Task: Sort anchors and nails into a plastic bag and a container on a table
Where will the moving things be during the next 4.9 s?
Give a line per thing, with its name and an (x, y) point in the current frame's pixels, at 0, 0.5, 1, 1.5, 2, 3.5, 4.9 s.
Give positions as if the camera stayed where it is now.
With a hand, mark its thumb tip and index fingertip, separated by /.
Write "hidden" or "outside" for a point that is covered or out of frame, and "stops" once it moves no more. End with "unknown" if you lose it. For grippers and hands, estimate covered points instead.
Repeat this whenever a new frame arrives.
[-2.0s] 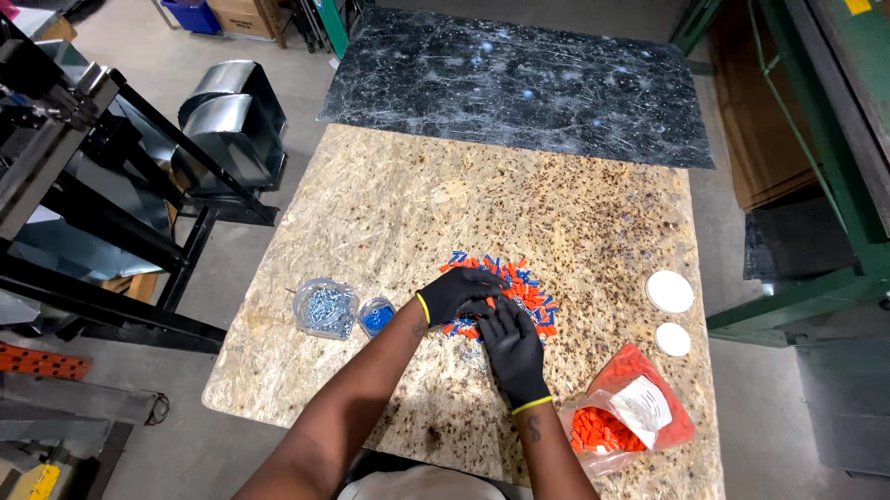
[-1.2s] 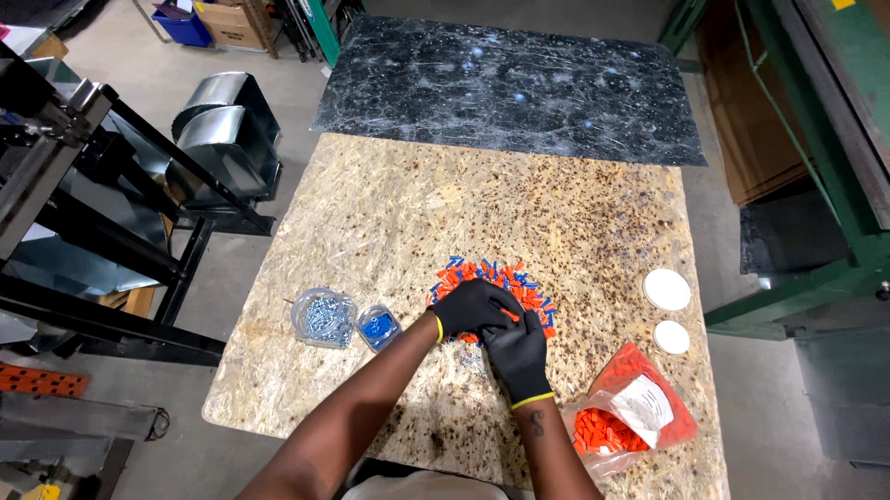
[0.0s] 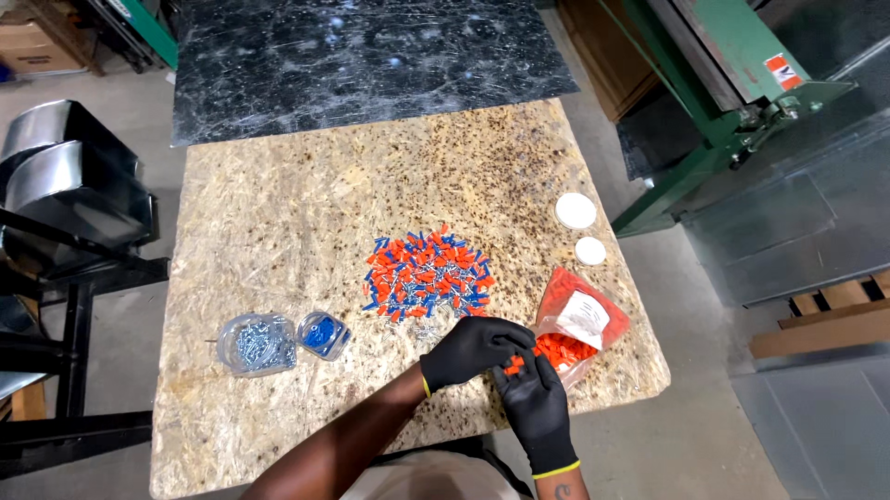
handful of orange anchors: (515, 365) (560, 364) hidden hidden hidden hidden hidden
handful of orange anchors: hidden hidden hidden (481, 321) (485, 320) (489, 351) (492, 359)
left hand: (519, 353)/(532, 345) (479, 368)/(491, 372) (474, 327)/(480, 309) (469, 315)/(476, 313) (468, 313)/(472, 298) (452, 302)/(456, 292) (474, 327)/(487, 312)
right hand: (541, 353)/(522, 338) (609, 373)/(573, 353) (546, 368)/(534, 350) (480, 328)/(480, 313) (477, 320)/(481, 315) (504, 331)/(485, 327) (504, 347)/(488, 339)

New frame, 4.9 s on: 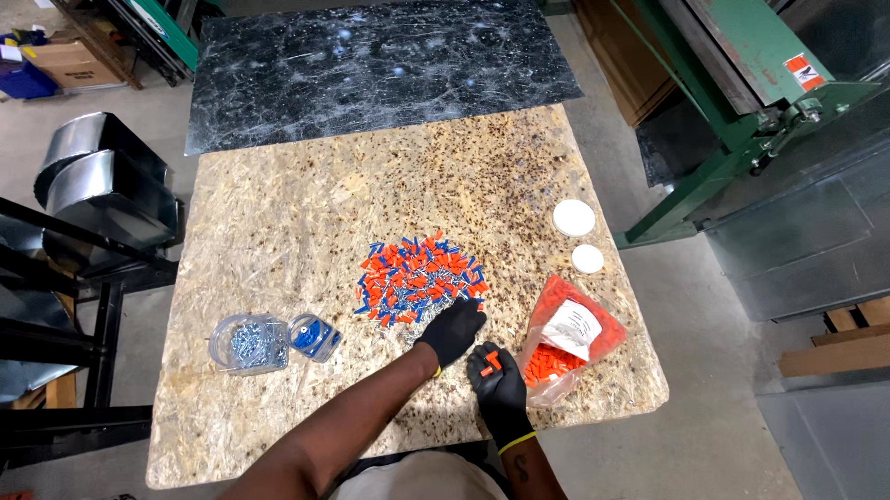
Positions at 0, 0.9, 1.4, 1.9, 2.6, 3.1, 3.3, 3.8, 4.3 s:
handful of orange anchors: (491, 364) (491, 374) (534, 389) (547, 356) hidden hidden hidden hidden hidden
pinch of orange anchors: hidden hidden hidden (445, 289) (531, 361) hidden hidden hidden hidden
bunch of silver nails: hidden hidden (436, 331) (436, 331) (436, 331) (436, 331) (436, 331) (422, 338) (407, 348)
left hand: (472, 331)/(486, 316) (445, 296)/(450, 281) (436, 285)/(437, 291) (449, 290)/(457, 289) (534, 363)/(543, 348) (399, 351)/(406, 336) (395, 351)/(401, 333) (403, 352)/(411, 325) (381, 354)/(387, 330)
right hand: (503, 352)/(487, 344) (507, 361)/(489, 352) (525, 396)/(514, 369) (599, 384)/(558, 353) (594, 400)/(557, 373) (473, 360)/(467, 349) (458, 359)/(451, 338) (431, 347)/(428, 320) (411, 351)/(405, 327)

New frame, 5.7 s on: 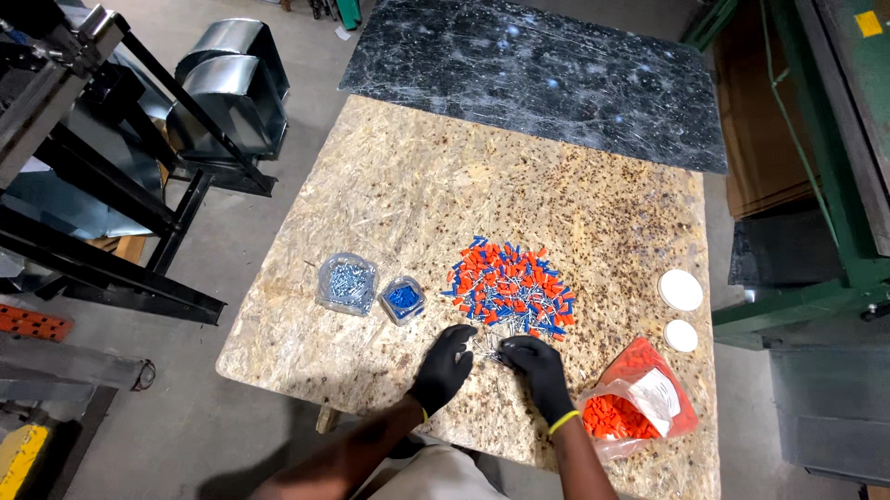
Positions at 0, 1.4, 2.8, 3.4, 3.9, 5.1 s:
bunch of silver nails: (492, 350) (365, 275) hidden hidden hidden hidden
few silver nails: hidden hidden (421, 314) (338, 269) hidden hidden
left hand: (466, 351)/(477, 331) (471, 334)/(469, 328) (429, 327)/(431, 322) (338, 276)/(340, 265) (334, 270)/(347, 257) (483, 341)/(489, 320)
right hand: (504, 351)/(502, 346) (363, 287)/(360, 269) (466, 368)/(467, 351) (478, 359)/(471, 349) (481, 367)/(473, 361) (503, 334)/(507, 312)

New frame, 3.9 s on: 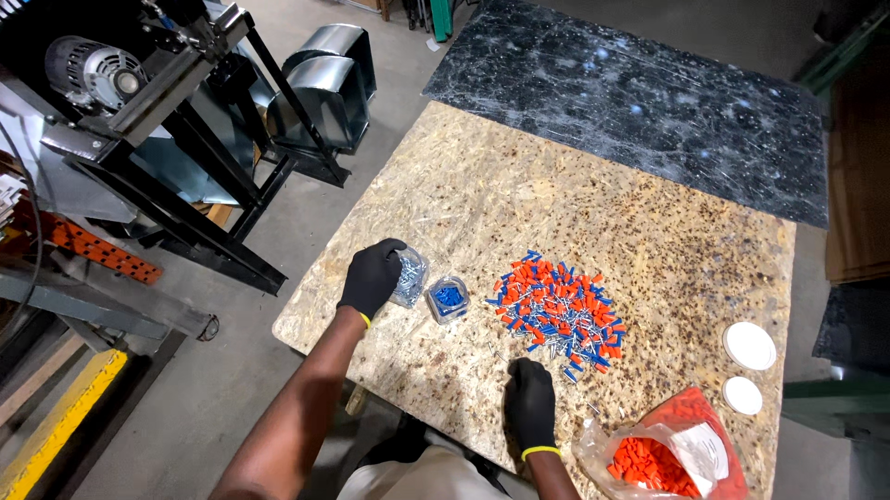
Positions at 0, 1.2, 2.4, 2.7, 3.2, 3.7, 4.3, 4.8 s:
bunch of silver nails: hidden hidden (522, 368) (522, 368) (526, 378) (538, 390) (532, 383) (526, 377)
left hand: (393, 263)/(407, 253) (523, 359)/(533, 339) (493, 363)/(513, 356) (493, 360)/(515, 347) (493, 377)/(525, 350) (527, 386)/(545, 374) (528, 375)/(536, 378) (523, 379)/(532, 367)
right hand: (517, 385)/(511, 377) (546, 357)/(553, 336) (523, 381)/(530, 367) (521, 381)/(539, 359) (533, 418)/(550, 389) (532, 404)/(554, 376) (533, 387)/(534, 372) (536, 389)/(536, 374)

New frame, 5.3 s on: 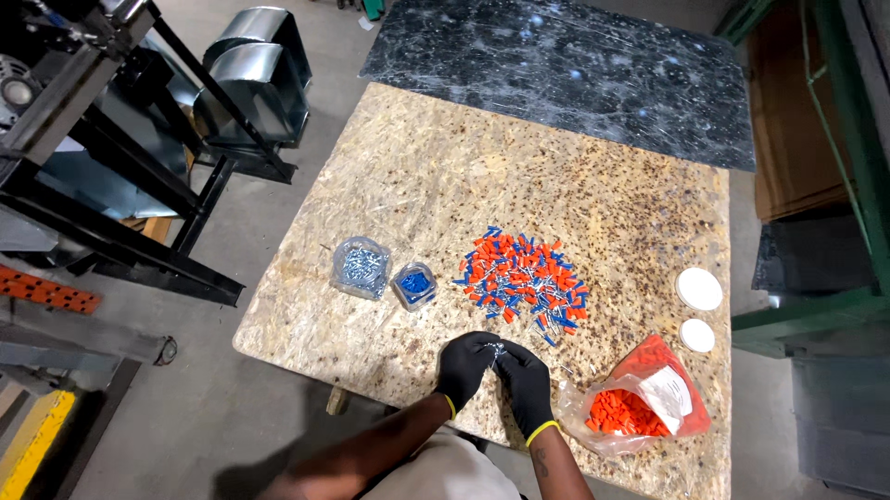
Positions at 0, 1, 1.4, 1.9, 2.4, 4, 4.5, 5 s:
bunch of silver nails: (496, 349) (377, 274) (369, 259) hidden hidden hidden hidden hidden
small handful of silver nails: hidden hidden hidden hidden (494, 355) (504, 361) (511, 368) (503, 365)
left hand: (491, 349)/(498, 342) (379, 280)/(379, 266) (355, 250)/(363, 239) (376, 282)/(389, 267) (472, 358)/(482, 340) (500, 354)/(502, 352) (484, 332)/(489, 331) (476, 316)/(491, 304)
right hand: (499, 358)/(496, 343) (381, 278)/(383, 267) (373, 246)/(372, 232) (471, 304)/(463, 297) (519, 370)/(521, 349) (507, 357)/(501, 346) (520, 356)/(505, 343) (516, 353)/(502, 341)

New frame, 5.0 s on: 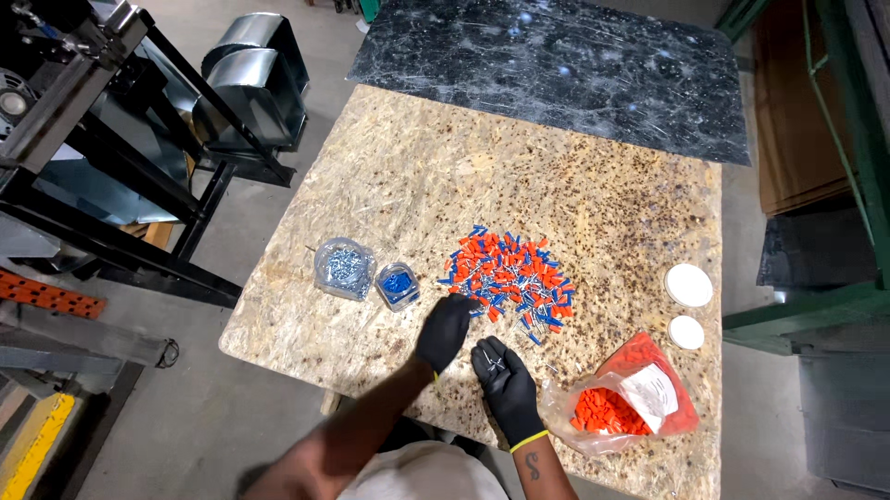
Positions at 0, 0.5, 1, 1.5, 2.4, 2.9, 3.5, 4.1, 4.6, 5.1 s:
small handful of silver nails: (494, 364) (494, 364) (493, 364) (494, 366) (502, 363) (497, 365) (486, 362) (378, 276) hidden hidden
left hand: (464, 315)/(479, 303) (476, 313)/(484, 300) (481, 310)/(480, 316) (474, 309)/(478, 310) (481, 339)/(480, 324) (485, 343)/(482, 348) (474, 349)/(470, 349) (408, 329)/(414, 332) (412, 330)/(416, 331) (438, 319)/(444, 319)
right hand: (507, 352)/(493, 340) (507, 353)/(491, 343) (509, 354)/(490, 344) (510, 350)/(490, 341) (517, 355)/(501, 343) (507, 352)/(491, 338) (498, 346)/(476, 332) (396, 253)/(377, 253) (388, 225)/(366, 245) (464, 320)/(456, 318)

